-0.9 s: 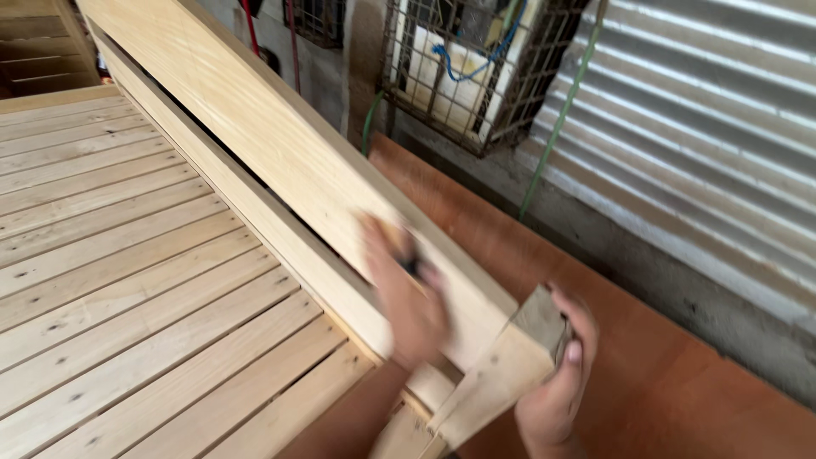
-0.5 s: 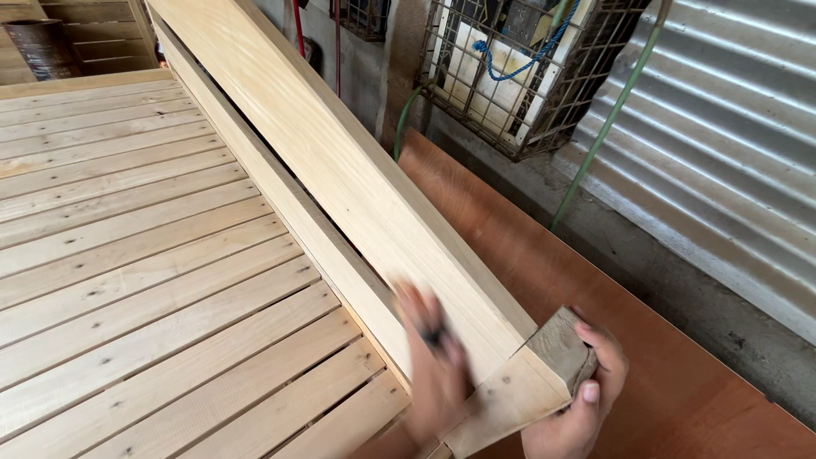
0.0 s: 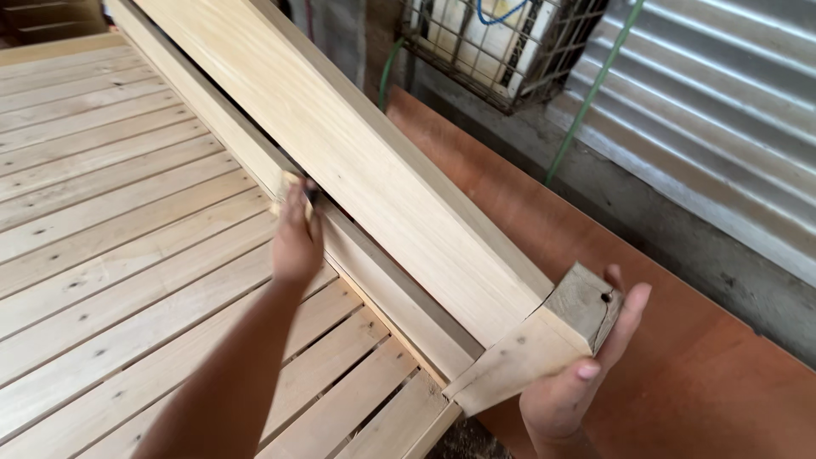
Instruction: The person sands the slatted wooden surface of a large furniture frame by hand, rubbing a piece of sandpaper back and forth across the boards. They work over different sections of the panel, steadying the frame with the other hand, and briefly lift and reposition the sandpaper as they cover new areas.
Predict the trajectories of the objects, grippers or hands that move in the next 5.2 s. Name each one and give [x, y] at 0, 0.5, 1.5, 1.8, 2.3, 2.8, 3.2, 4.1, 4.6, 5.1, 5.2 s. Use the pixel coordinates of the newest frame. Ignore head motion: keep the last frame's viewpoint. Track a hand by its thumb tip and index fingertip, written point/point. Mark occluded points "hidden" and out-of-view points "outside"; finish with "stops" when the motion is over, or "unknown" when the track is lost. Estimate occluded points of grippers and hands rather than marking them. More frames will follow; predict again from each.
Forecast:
yellow and black sandpaper pad: [301, 190] [345, 221] [358, 234] [430, 347] [401, 332] [423, 355] [480, 371] [361, 429] [432, 391] outside outside
left hand: [316, 207]/[303, 175] [356, 241]/[362, 233] [366, 245]/[366, 222] [430, 337]/[405, 298] [409, 327]/[410, 317] [416, 342]/[431, 346] [496, 398]/[483, 349] outside/[373, 432] [420, 420]/[421, 404] outside outside
right hand: [601, 361]/[638, 283] [562, 351]/[609, 322] [498, 330]/[576, 310] [500, 337]/[576, 321] [496, 344]/[569, 330] [497, 346]/[574, 333] [585, 373]/[556, 312] [525, 379]/[501, 372] [493, 406]/[474, 389] [485, 412]/[464, 392] [492, 410]/[465, 393]

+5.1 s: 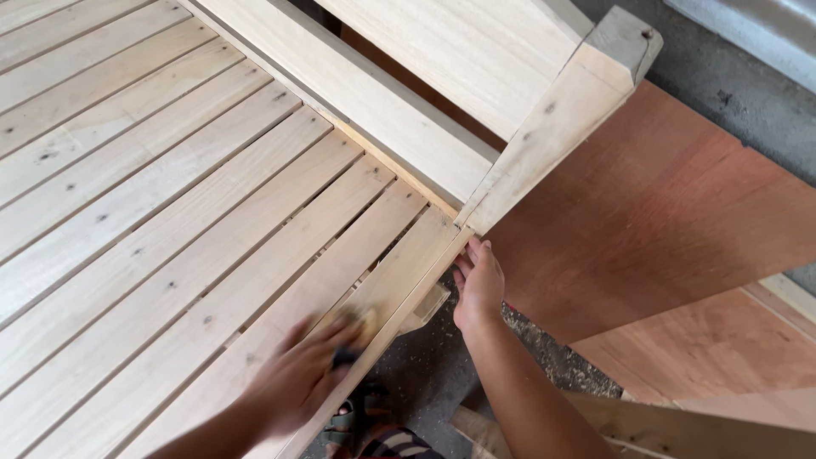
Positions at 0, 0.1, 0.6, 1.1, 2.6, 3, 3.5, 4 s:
yellow and black sandpaper pad: [353, 335] [393, 293] [412, 287] outside [306, 290] outside outside [217, 211]
left hand: [347, 364]/[363, 333] [392, 317]/[407, 297] [412, 310]/[427, 288] outside [301, 310]/[289, 276] outside outside [209, 234]/[198, 201]
right hand: [489, 245]/[467, 235] [495, 243]/[468, 236] [446, 227]/[443, 220] [191, 348]/[186, 335] [264, 236]/[247, 201] [267, 232]/[247, 201] [273, 233]/[251, 203] [273, 233]/[261, 195]

